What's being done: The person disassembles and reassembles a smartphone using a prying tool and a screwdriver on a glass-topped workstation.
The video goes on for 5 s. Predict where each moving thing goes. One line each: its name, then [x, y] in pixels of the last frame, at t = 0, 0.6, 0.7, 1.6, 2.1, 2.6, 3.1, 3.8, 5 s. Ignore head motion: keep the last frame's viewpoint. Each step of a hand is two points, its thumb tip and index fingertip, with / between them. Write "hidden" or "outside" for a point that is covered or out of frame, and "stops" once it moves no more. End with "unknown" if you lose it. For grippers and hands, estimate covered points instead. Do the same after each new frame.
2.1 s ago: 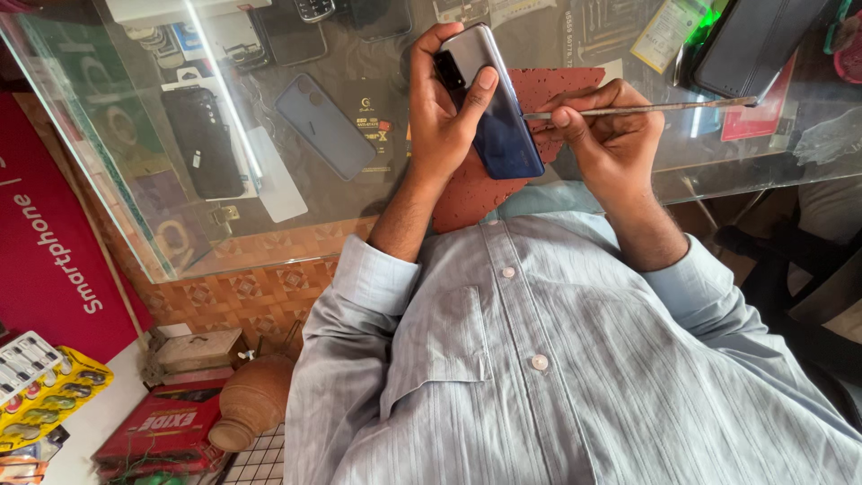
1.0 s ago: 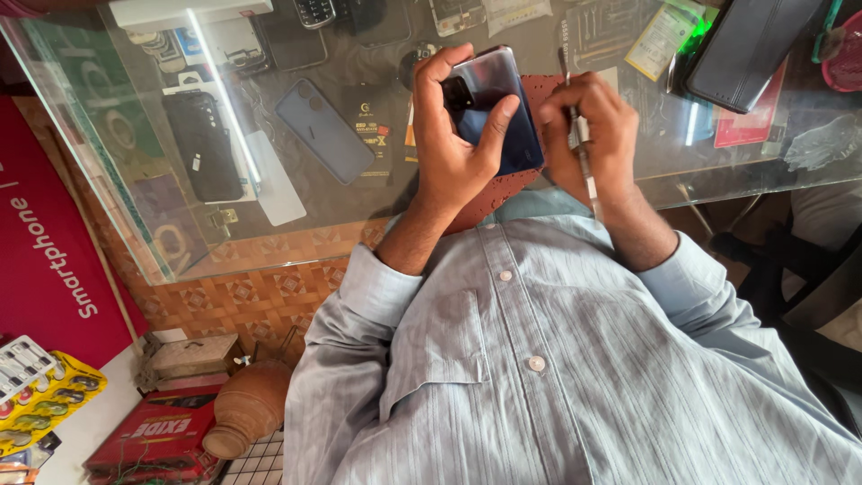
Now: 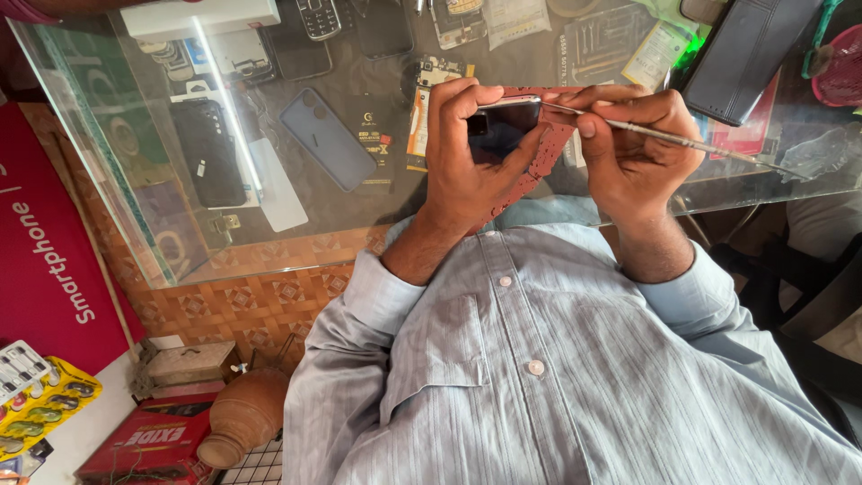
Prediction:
blue smartphone body: [504, 121] [504, 125] [490, 129] [463, 116] [468, 112] [469, 110] [469, 111] [520, 115] [492, 124]
phone back cover: [501, 135] [500, 137] [486, 139] [463, 125] [468, 122] [467, 119] [469, 120] hidden hidden
metal prying tool: [667, 137] [670, 98] [651, 101] [615, 153] [633, 145] [630, 147] [614, 155] [692, 130] [635, 189]
left hand: [540, 132]/[490, 89] [537, 136]/[491, 87] [519, 137]/[479, 85] [453, 98]/[421, 75] [456, 93]/[423, 68] [453, 90]/[419, 70] [450, 92]/[418, 75] [468, 103]/[459, 94] [404, 107]/[378, 76]
right hand: [586, 114]/[606, 109] [577, 107]/[589, 107] [559, 122]/[572, 117] [538, 146]/[545, 138] [548, 148]/[560, 138] [560, 141]/[570, 142] [539, 149]/[547, 146] [615, 113]/[629, 110] [531, 149]/[549, 140]

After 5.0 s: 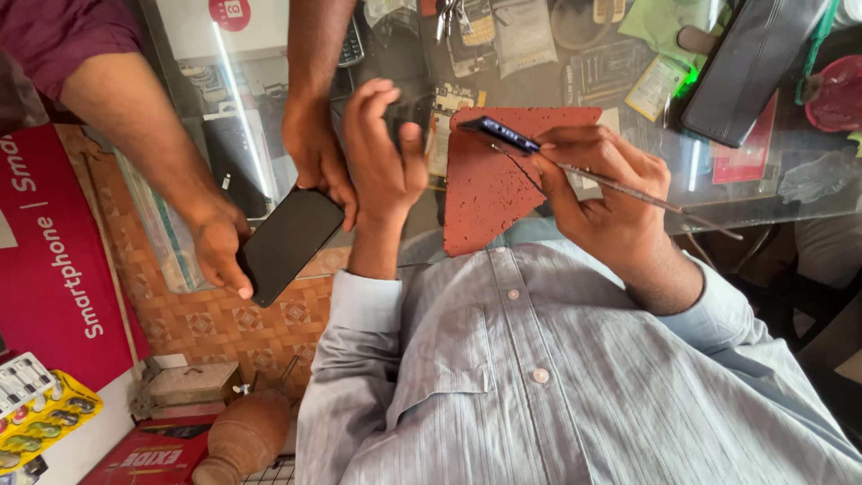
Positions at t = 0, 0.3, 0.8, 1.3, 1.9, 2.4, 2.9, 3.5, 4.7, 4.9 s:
blue smartphone body: [501, 133] [498, 144] [489, 137] [474, 107] [496, 123] [498, 117] [495, 116] [495, 117] [509, 118] [508, 118]
metal prying tool: [636, 194] [629, 201] [614, 196] [587, 162] [621, 158] [632, 163] [629, 162] [637, 165] [652, 158] [647, 158]
left hand: [418, 119]/[395, 90] [375, 103]/[352, 75] [315, 97]/[287, 72] [517, 141]/[477, 109] [525, 145]/[496, 119] [530, 138]/[499, 113] [533, 139]/[501, 112] [528, 137]/[495, 119] [535, 143]/[510, 123] [535, 143]/[508, 123]
right hand: [537, 157]/[554, 148] [531, 167]/[552, 159] [520, 163]/[535, 154] [498, 141]/[508, 128] [528, 146]/[539, 136] [531, 139]/[544, 131] [531, 140]/[543, 130] [540, 146]/[551, 139] [559, 145]/[569, 146] [554, 145]/[565, 145]

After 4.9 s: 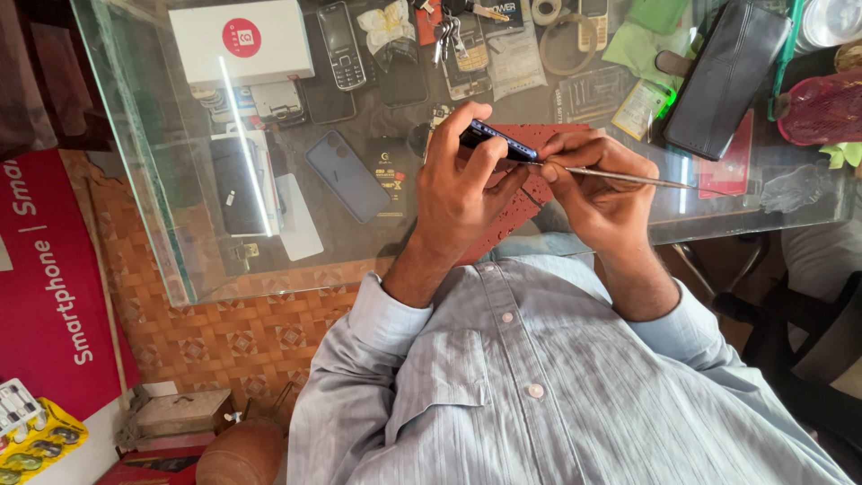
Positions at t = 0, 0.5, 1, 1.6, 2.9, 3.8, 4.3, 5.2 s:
blue smartphone body: [501, 143] [498, 136] [509, 127] [498, 112] [453, 119] [445, 115] stops
phone back cover: hidden hidden [499, 154] [488, 140] [443, 137] [437, 129] [430, 127] [442, 136]
metal prying tool: [630, 178] [604, 184] [601, 186] [598, 186] [564, 202] [563, 205] [558, 205] [565, 216]
left hand: [527, 166]/[501, 147] [537, 183]/[486, 146] [538, 155]/[496, 137] [529, 135]/[491, 117] [459, 137]/[436, 115] [464, 113]/[433, 115] [456, 106]/[435, 109] [437, 91]/[420, 97]
right hand: [544, 167]/[555, 167] [533, 169]/[543, 169] [535, 168]/[544, 170] [529, 163]/[535, 162] [497, 174]/[510, 177] [499, 174]/[514, 180] [500, 174]/[515, 182] [509, 181]/[525, 189]

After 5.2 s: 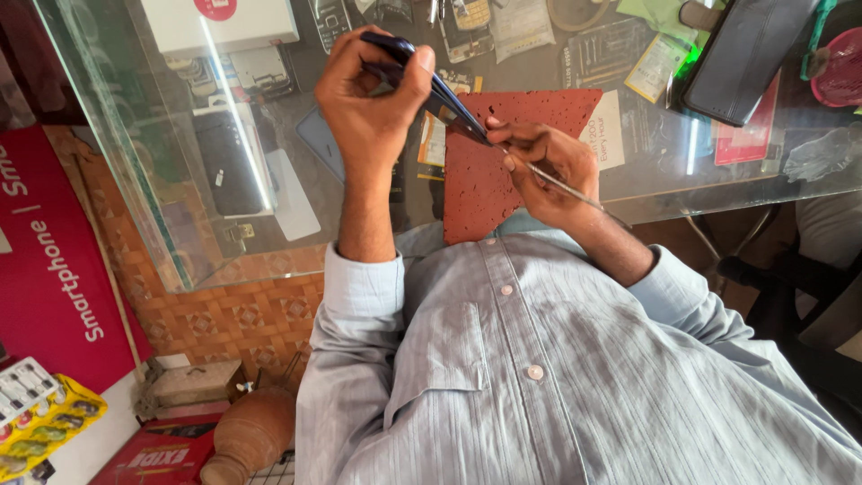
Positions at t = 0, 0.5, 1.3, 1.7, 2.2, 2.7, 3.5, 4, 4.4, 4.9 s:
blue smartphone body: [434, 88] [410, 92] [443, 102] [451, 113] [455, 109] [521, 115] [573, 93] [528, 126] [509, 129] [521, 131]
phone back cover: [434, 106] [406, 103] [442, 146] [447, 158] [448, 159] [465, 177] [320, 135] [317, 121] stops
metal prying tool: [568, 190] [578, 189] [580, 180] [569, 166] [594, 169] [581, 199] [660, 187] [606, 193] [644, 132] [640, 81]
left hand: [425, 55]/[407, 62] [370, 59]/[368, 67] [462, 154]/[441, 119] [470, 168]/[452, 130] [473, 173]/[452, 126] [483, 199]/[454, 147] [296, 159]/[235, 129] [494, 180]/[492, 103] [490, 178]/[485, 99] [503, 170]/[487, 102]
right hand: [507, 153]/[524, 161] [520, 161]/[529, 165] [516, 157]/[519, 147] [515, 160]/[515, 154] [529, 149]/[525, 148] [519, 125]/[535, 109] [606, 110]/[592, 92] [546, 145]/[540, 126] [629, 100]/[638, 87] [745, 89]/[741, 67]

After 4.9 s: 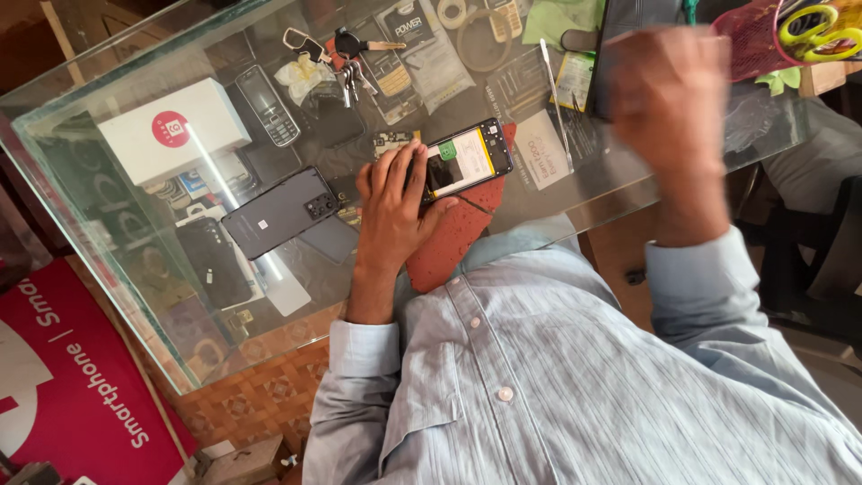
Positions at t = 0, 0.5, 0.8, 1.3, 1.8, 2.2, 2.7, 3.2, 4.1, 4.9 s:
blue smartphone body: [461, 162] [459, 155] [459, 156] [446, 160] stops
phone back cover: [280, 213] [280, 213] [280, 213] [280, 213] [280, 213] [280, 213] [280, 213] [280, 213] [268, 205] [327, 166]
orange screwdriver: hidden hidden hidden hidden [734, 34] [486, 215] [464, 179] [451, 195] [446, 194] [454, 188]
left hand: [455, 200]/[422, 146] [448, 197]/[410, 149] [451, 195]/[415, 149] [445, 191]/[407, 149] [444, 192]/[397, 143] [425, 203]/[378, 149] [428, 209]/[389, 154] [430, 209]/[388, 155] [343, 221]/[322, 197] [428, 204]/[397, 166]
right hand: [645, 76]/[633, 58] [851, 46]/[858, 34] [861, 51]/outside [837, 52]/[848, 49] [785, 42]/[795, 39] [465, 219]/[470, 204] [457, 192]/[477, 174] [449, 201]/[448, 184] [438, 211]/[430, 206] [436, 194]/[432, 176]

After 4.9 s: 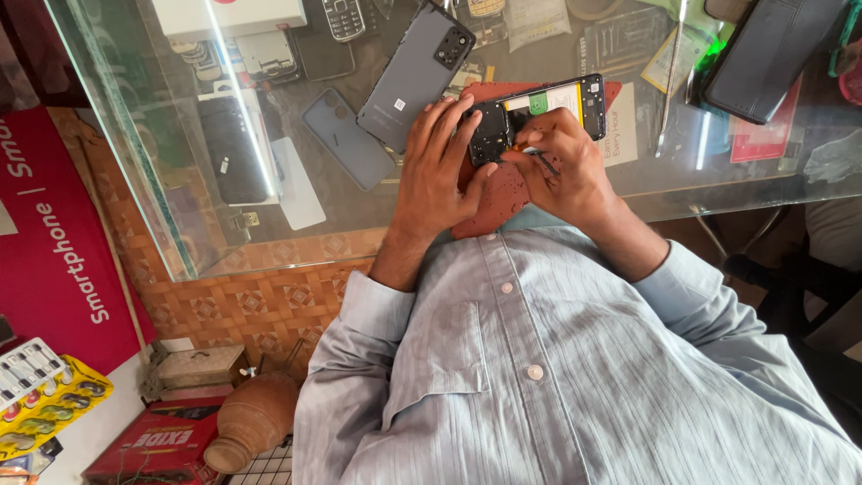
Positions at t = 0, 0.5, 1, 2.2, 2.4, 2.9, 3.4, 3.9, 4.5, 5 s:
orange screwdriver: [536, 155] [524, 146] [525, 139] [568, 100] [544, 108] [514, 127] [488, 138] [501, 127] [502, 131] [512, 118]
left hand: [494, 163]/[478, 112] [492, 165]/[473, 114] [495, 164]/[475, 113] [494, 171]/[477, 94] [485, 169]/[480, 101] [489, 167]/[470, 101] [487, 163]/[465, 97] [487, 167]/[463, 99] [487, 165]/[466, 99] [487, 165]/[470, 101]
right hand: [509, 155]/[521, 135] [522, 168]/[521, 143] [523, 151]/[533, 122] [549, 117]/[606, 81] [523, 130]/[569, 93] [509, 136]/[526, 108] [502, 148]/[500, 143] [498, 133]/[505, 110] [506, 141]/[503, 121] [509, 129]/[526, 95]

